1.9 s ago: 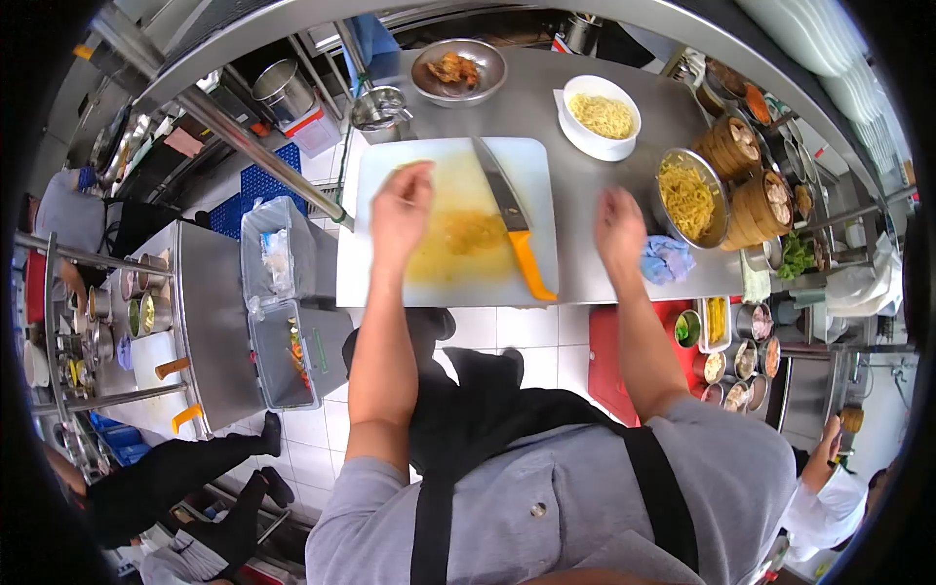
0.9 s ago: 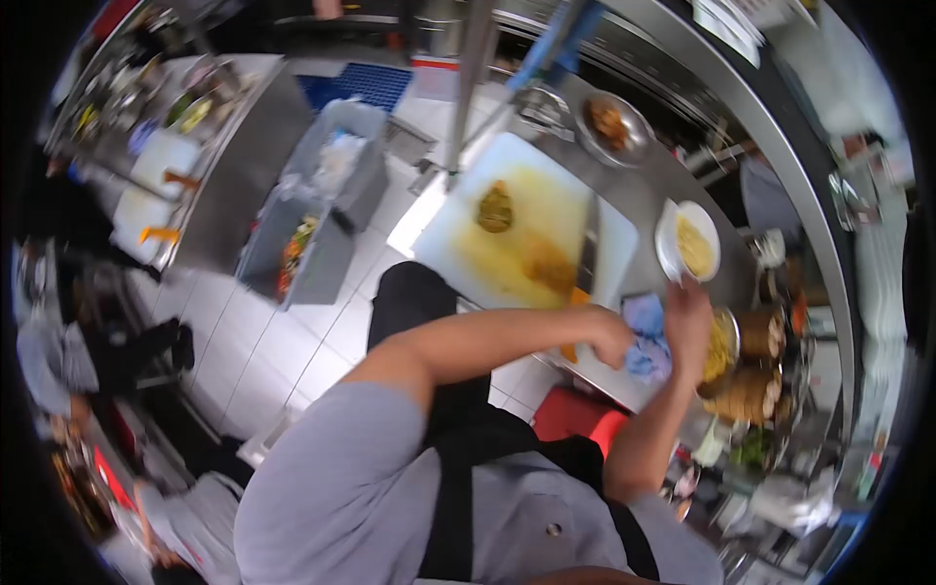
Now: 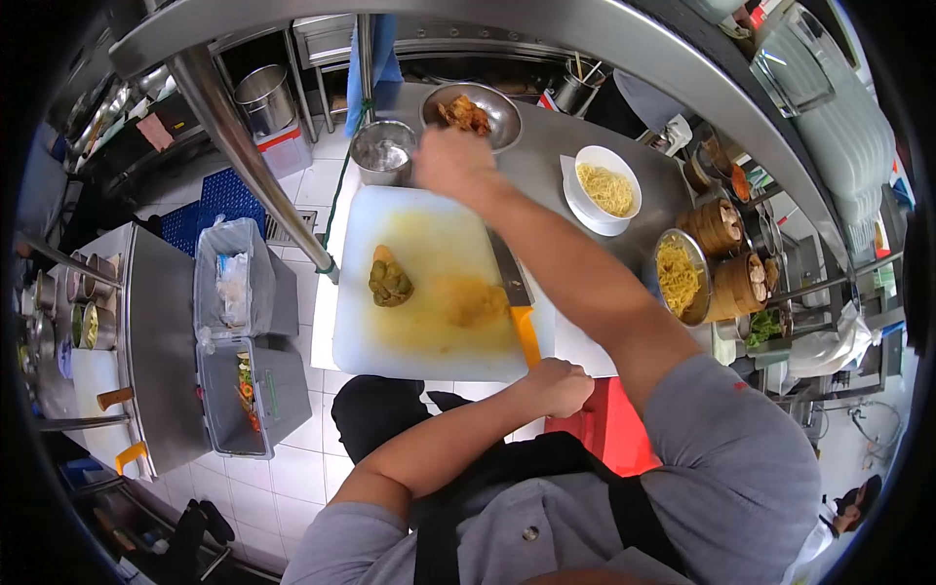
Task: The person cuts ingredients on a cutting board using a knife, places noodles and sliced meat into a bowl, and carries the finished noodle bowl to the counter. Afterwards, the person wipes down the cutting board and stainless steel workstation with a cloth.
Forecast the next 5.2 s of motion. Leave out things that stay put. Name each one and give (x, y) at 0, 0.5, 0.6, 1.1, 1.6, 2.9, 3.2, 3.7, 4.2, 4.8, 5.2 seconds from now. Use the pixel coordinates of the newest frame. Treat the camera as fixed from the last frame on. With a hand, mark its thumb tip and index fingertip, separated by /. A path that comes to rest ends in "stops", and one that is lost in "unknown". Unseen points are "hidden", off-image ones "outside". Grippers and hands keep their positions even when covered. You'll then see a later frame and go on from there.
yellow-handled chef's knife: (516, 292) (516, 292) (516, 292) (516, 292) (516, 292) (529, 292) (575, 306) (567, 294) stops
wooden-handled cleaver: (114, 396) (114, 396) (114, 396) (114, 396) (114, 396) (114, 396) (114, 396) (114, 396) (99, 388) (571, 499) (621, 377)
roast chicken leg: (464, 114) (464, 114) (464, 109) (479, 100) (442, 211) (461, 222) (461, 222) (461, 222) (461, 222) (461, 222) (471, 233)
metal tongs: hidden hidden hidden (515, 112) (482, 226) (401, 161) stops
left hand: (572, 401)/(569, 392) (567, 393)/(569, 384) (567, 393)/(567, 385) (568, 390)/(565, 382) (569, 402)/(567, 391) (555, 463)/(550, 454) (554, 478)/(550, 468) (173, 476)/(173, 468) (93, 375)/(95, 386) (573, 559)/(609, 550) (458, 261)/(443, 248)
right hand: (434, 160)/(432, 158) (479, 137)/(479, 132) (479, 142)/(480, 135) (533, 136)/(539, 143) (505, 253)/(508, 265) (533, 339)/(548, 320) (565, 345)/(582, 330) (598, 360)/(598, 347) (516, 446)/(512, 435) (594, 520)/(550, 527) (632, 441)/(630, 435)

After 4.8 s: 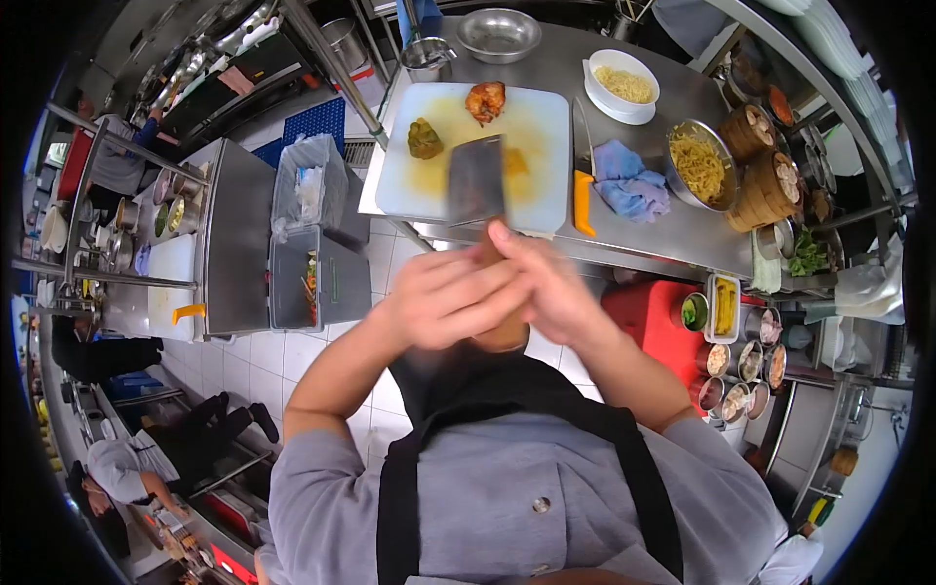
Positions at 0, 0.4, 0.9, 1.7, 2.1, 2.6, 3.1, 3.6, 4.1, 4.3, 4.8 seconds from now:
wooden-handled cleaver: (478, 197) (615, 216) (604, 205) (560, 115) (545, 130) (554, 116) (555, 154) (491, 125) (578, 121) (558, 68) (581, 45)
roast chicken leg: (486, 101) (486, 100) (525, 104) (525, 104) (525, 104) (525, 104) (525, 104) (525, 104) (525, 104) (525, 104) (533, 108)
left hand: (496, 309)/(522, 282) (472, 116)/(463, 111) (507, 73)/(505, 72) (480, 122)/(479, 121) (465, 109)/(463, 108) (463, 120)/(462, 118) (503, 135)/(498, 119) (294, 155)/(261, 135) (479, 108)/(485, 89) (504, 99)/(505, 84) (506, 109)/(504, 102)
right hand: (505, 235)/(476, 260) (629, 288)/(627, 282) (608, 267)/(611, 275) (566, 148)/(581, 154) (570, 171)/(585, 176) (577, 160)/(591, 164) (580, 181)/(583, 200) (529, 176)/(541, 181) (582, 166)/(595, 173) (559, 111)/(572, 119) (564, 79)/(579, 88)

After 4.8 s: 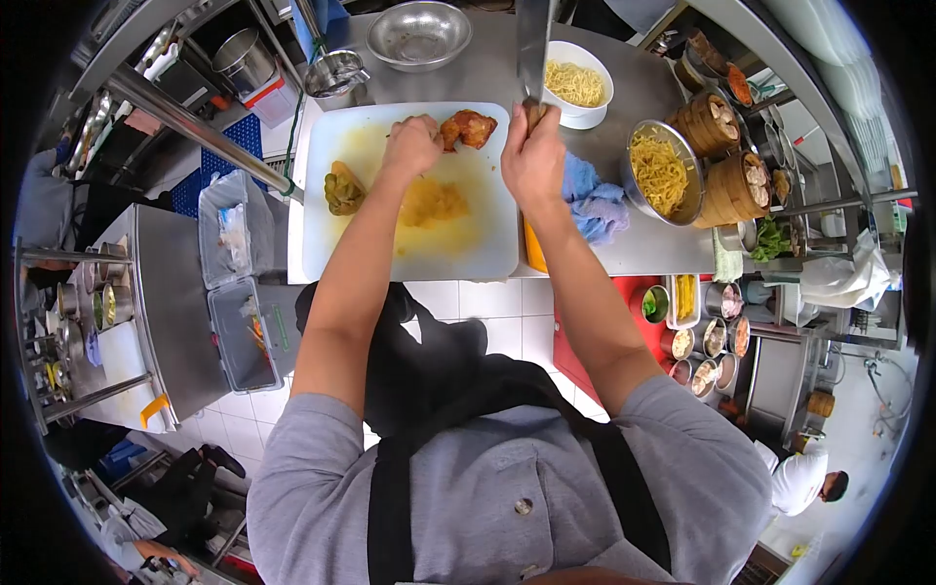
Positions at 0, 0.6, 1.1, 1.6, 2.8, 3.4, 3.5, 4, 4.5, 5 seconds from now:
wooden-handled cleaver: (534, 61) (497, 81) (482, 96) (496, 76) (540, 184) (485, 200) (489, 194) (546, 168) (641, 108) (640, 176)
roast chicken leg: (468, 130) (464, 135) (464, 136) (464, 136) (477, 133) (474, 131) (475, 129) (514, 97) (575, 84) (561, 77)
left hand: (436, 137)/(432, 127) (441, 138)/(442, 129) (443, 141)/(441, 135) (437, 139)/(436, 137) (477, 121)/(472, 102) (488, 128)/(486, 119) (485, 123)/(482, 113) (528, 89)/(522, 82) (578, 48)/(564, 55) (506, 83)/(515, 62)
right hand: (514, 112)/(531, 120) (490, 147)/(510, 148) (489, 156)/(509, 157) (489, 134)/(511, 135) (550, 216)/(544, 239) (484, 235)/(477, 257) (496, 228)/(489, 250) (551, 199)/(546, 225) (644, 115)/(644, 133) (643, 225)/(635, 243)

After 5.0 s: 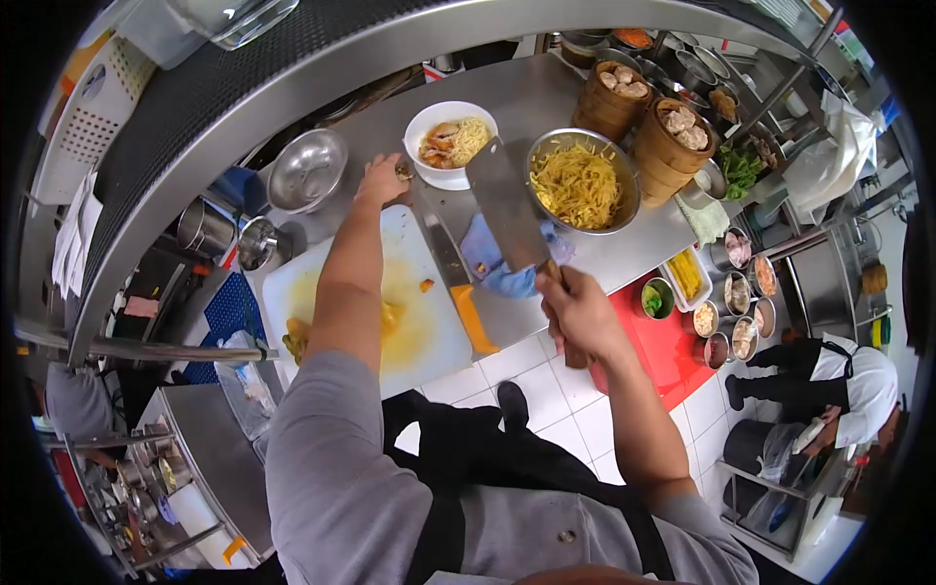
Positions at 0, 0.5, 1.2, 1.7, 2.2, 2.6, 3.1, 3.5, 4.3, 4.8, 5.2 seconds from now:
wooden-handled cleaver: (518, 227) (532, 273) (614, 314) (604, 329) (584, 314) (570, 329) (601, 344) (598, 357) (586, 372) (584, 378) (579, 384)
small chicken morsel: (426, 285) (426, 285) (426, 285) (425, 297) (477, 444) (519, 543) hidden hidden hidden hidden hidden
left hand: (397, 177)/(396, 152) (373, 92)/(354, 88) (539, 276)/(536, 251) (422, 291)/(420, 279) outside (475, 398)/(508, 399) (452, 483)/(493, 471) (517, 568)/(515, 522) (500, 541)/(514, 509) (517, 559)/(521, 536) (502, 556)/(507, 544)
right hand: (541, 277)/(546, 296) (558, 337)/(561, 349) (616, 396)/(626, 390) (615, 404)/(623, 393) (597, 384)/(602, 389) (580, 395)/(581, 399) (607, 401)/(604, 402) (609, 405)/(605, 400) (598, 413)/(596, 406) (594, 414)/(593, 408) (592, 421)/(592, 418)

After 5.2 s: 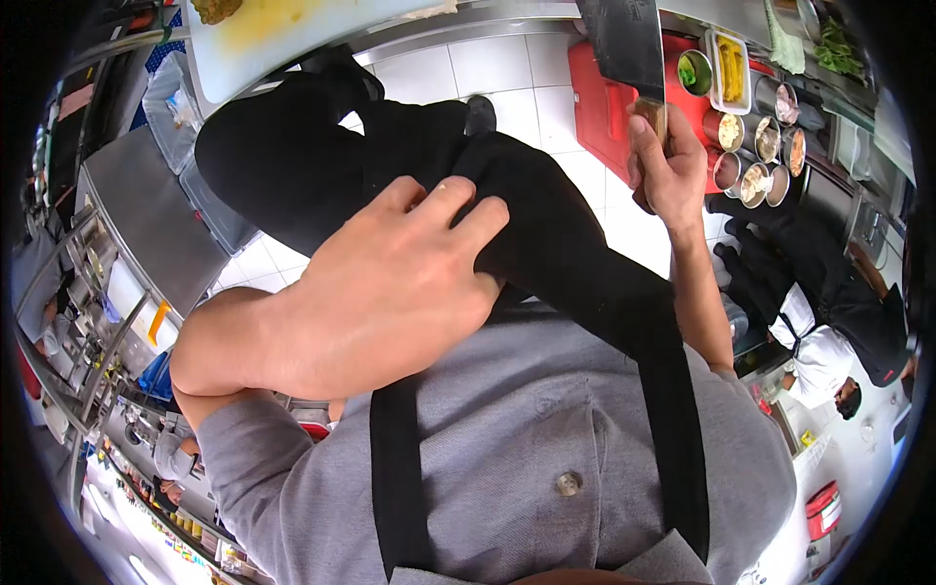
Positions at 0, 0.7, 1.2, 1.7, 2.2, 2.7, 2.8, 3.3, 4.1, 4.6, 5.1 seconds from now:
wooden-handled cleaver: (629, 56) (615, 38) (610, 24) outside (716, 148) outside outside (169, 205) (142, 231) (118, 257) (121, 300)
blue-purple cloth: outside outside outside outside outside (232, 160) (147, 232) (152, 238) (133, 243) (210, 247) (211, 291)
left hand: (442, 315)/(454, 290) (425, 343)/(449, 319) (441, 385)/(466, 381) unknown
right hand: (634, 118)/(629, 119) (627, 130)/(625, 131) (631, 137)/(628, 135) (646, 157)/(647, 164) (683, 217)/(676, 221) (660, 117)/(651, 111) (558, 100)/(552, 95) (170, 234)/(176, 232) (133, 248)/(128, 242) (112, 265)/(103, 264) (106, 302)/(103, 295)

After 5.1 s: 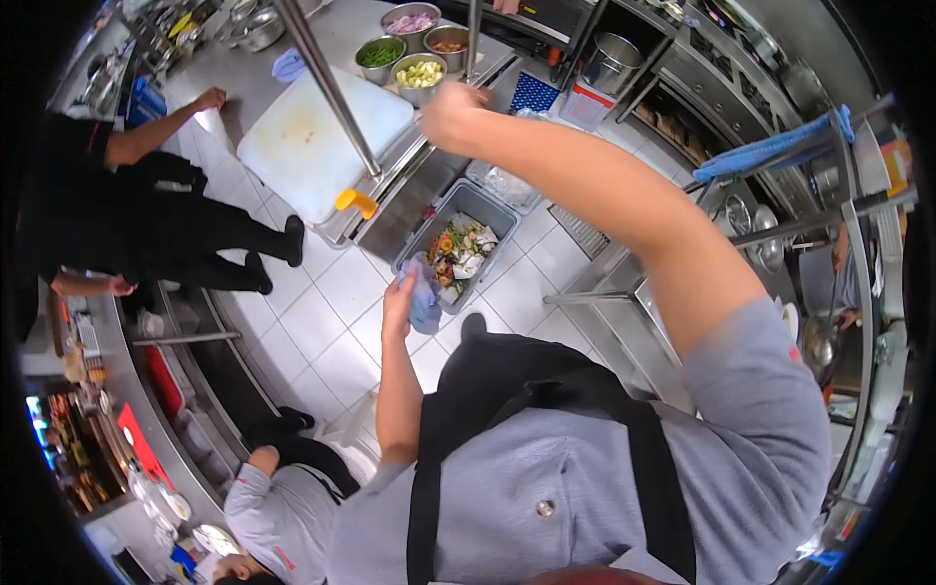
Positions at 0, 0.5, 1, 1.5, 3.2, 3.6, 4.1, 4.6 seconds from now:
yellow-handled chef's knife: (737, 373) (737, 373) (737, 373) (737, 386) (617, 286) (624, 319) (697, 414) (725, 451)
blue-purple cloth: (421, 292) (411, 305) (648, 372) (740, 416) (466, 230) (500, 229) (659, 311) (755, 407)
left hand: (410, 273)/(419, 274) (432, 286)/(424, 276) (673, 368)/(669, 364) (760, 416)/(753, 416) (483, 226)/(482, 211) (503, 212)/(493, 213) (693, 302)/(685, 302) (774, 408)/(774, 402)
right hand: (454, 137)/(457, 128) (548, 307)/(546, 293) (733, 421)/(737, 419) (725, 412)/(730, 408) (649, 312)/(622, 322) (642, 344)/(627, 350) (682, 455)/(677, 445) (715, 470)/(713, 467)

